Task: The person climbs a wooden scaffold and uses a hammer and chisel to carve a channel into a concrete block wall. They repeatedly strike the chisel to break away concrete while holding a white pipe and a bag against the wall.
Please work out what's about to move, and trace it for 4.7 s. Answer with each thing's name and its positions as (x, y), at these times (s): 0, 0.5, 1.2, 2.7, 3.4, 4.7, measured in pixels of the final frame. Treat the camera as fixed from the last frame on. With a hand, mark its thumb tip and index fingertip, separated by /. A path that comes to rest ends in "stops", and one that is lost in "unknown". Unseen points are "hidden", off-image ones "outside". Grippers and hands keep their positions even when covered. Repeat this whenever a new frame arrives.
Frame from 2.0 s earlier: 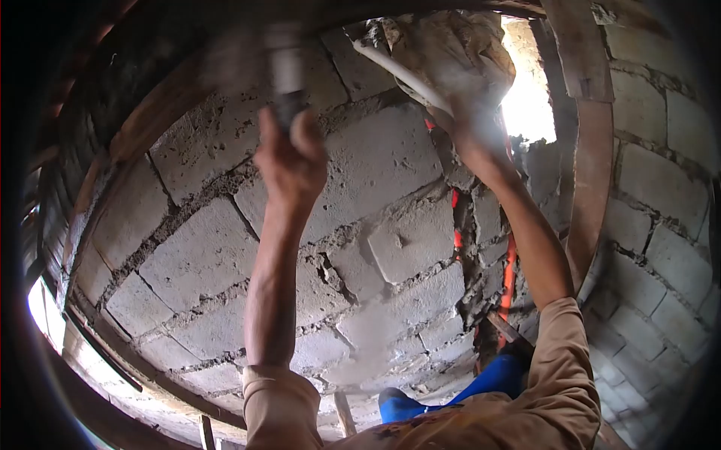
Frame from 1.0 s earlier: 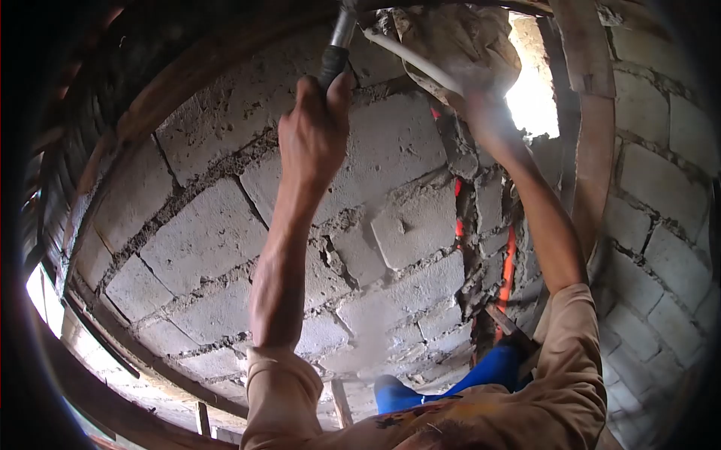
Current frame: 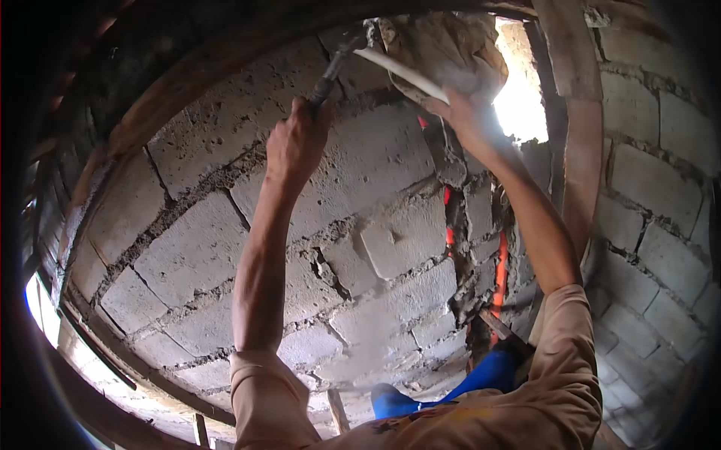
steel claw hammer with black grip: (331, 73) (314, 62) (271, 118) (299, 110) (242, 147) (308, 81)
white plastic pipe: (439, 94) (438, 88) (437, 93) (394, 115) (415, 97) (416, 103)
left hand: (323, 108)/(301, 116) (313, 93)/(302, 114) (276, 148)/(273, 166) (306, 141)/(305, 163) (252, 181)/(256, 199) (324, 107)/(303, 117)
right hand: (439, 108)/(449, 96) (434, 93)/(446, 87) (428, 96)/(441, 97) (388, 123)/(401, 129) (403, 103)/(422, 110) (409, 108)/(421, 110)

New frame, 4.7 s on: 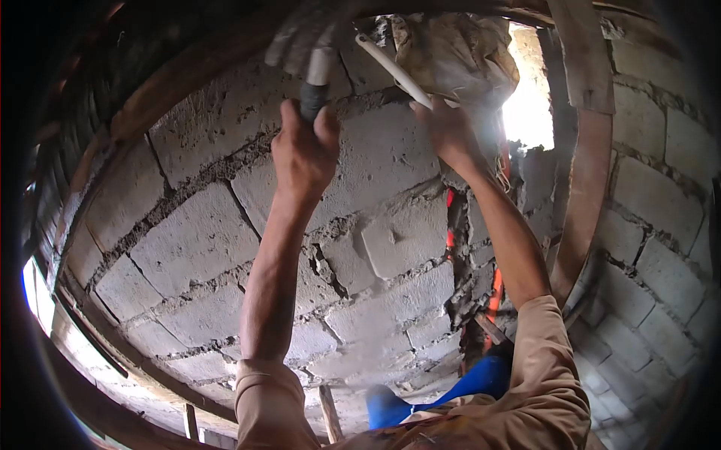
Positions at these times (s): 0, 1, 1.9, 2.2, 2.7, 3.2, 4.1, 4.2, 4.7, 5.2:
steel claw hammer with black grip: (318, 74) (345, 44) (300, 114) (294, 131) (273, 193) (278, 210) (292, 61) (309, 64) (348, 64) (327, 68)
white plastic pipe: (426, 103) (432, 91) (421, 102) (423, 100) (417, 101) (424, 118) (433, 117) (432, 114) (432, 110) (427, 109)
left hand: (333, 102)/(310, 111) (343, 75)/(325, 91) (300, 149)/(296, 167) (296, 167)/(292, 179) (281, 219)/(275, 231) (283, 233)/(286, 247) (312, 103)/(312, 103) (324, 98)/(316, 99) (341, 98)/(322, 111) (332, 97)/(319, 109)
right hand: (419, 108)/(430, 110) (423, 96)/(435, 94) (407, 109)/(427, 125) (412, 106)/(429, 129) (413, 104)/(424, 131) (419, 128)/(429, 139) (424, 124)/(434, 121) (424, 124)/(433, 129) (425, 123)/(437, 126) (425, 116)/(440, 118)

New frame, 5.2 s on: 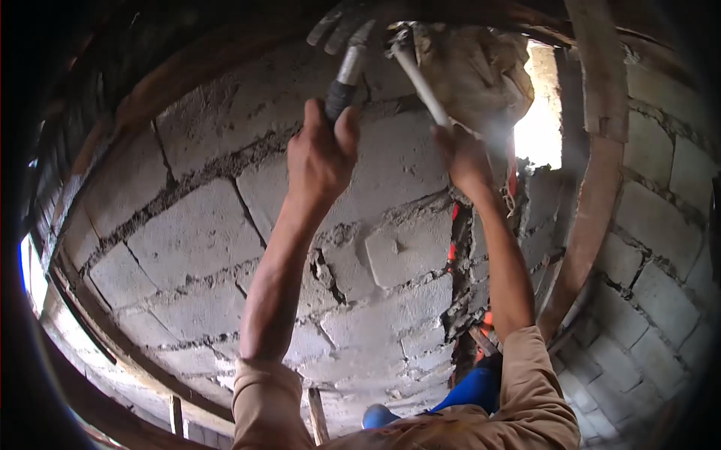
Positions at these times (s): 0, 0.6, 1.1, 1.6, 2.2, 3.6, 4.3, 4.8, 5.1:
steel claw hammer with black grip: (349, 72) (359, 71) (377, 93) (367, 61) (292, 142) (354, 82) (345, 88) (313, 149) (316, 124)
white plastic pipe: (443, 121) (441, 123) (441, 123) (439, 128) (447, 119) (446, 130) (441, 133) stops
left hand: (352, 103)/(336, 113) (351, 110)/(327, 120) (379, 116)/(351, 117) (361, 100)/(334, 107) (295, 176)/(291, 192) (351, 121)/(332, 132) (350, 120)/(335, 132) (355, 160)/(329, 150) (349, 143)/(329, 147)
right hand: (441, 129)/(454, 132) (437, 129)/(451, 134) (438, 132)/(449, 134) (432, 134)/(445, 137) (438, 125)/(446, 146) (442, 136)/(452, 144) (435, 143)/(451, 147) (433, 138)/(446, 142) (432, 139)/(444, 147)

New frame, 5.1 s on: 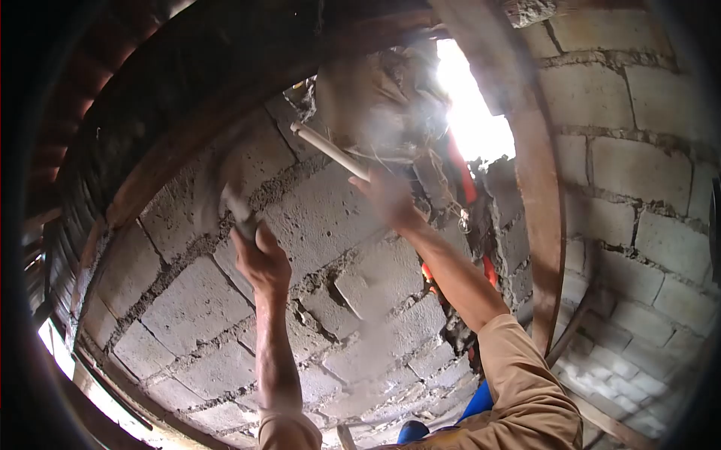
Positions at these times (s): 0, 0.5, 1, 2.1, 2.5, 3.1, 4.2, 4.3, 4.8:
steel claw hammer with black grip: (239, 208) (287, 182) (267, 164) (252, 117) (258, 101) (235, 201) (237, 171) (227, 203) (238, 242)
white plastic pipe: (363, 173) (364, 174) (352, 147) (360, 152) (360, 147) (362, 159) (347, 176) (349, 177) (364, 149)
left hand: (263, 217)/(257, 221) (299, 204)/(291, 209) (283, 186)/(288, 198) (257, 153)/(247, 165) (267, 142)/(251, 155) (241, 231)/(240, 247) (245, 206)/(237, 220) (234, 235)/(229, 249) (244, 267)/(239, 283)
right hand: (360, 179)/(375, 181) (360, 186)/(372, 183) (348, 151)/(362, 171) (353, 159)/(368, 166) (354, 159)/(367, 158) (354, 168)/(372, 170) (342, 190)/(344, 205) (343, 196)/(345, 211) (348, 158)/(374, 158)

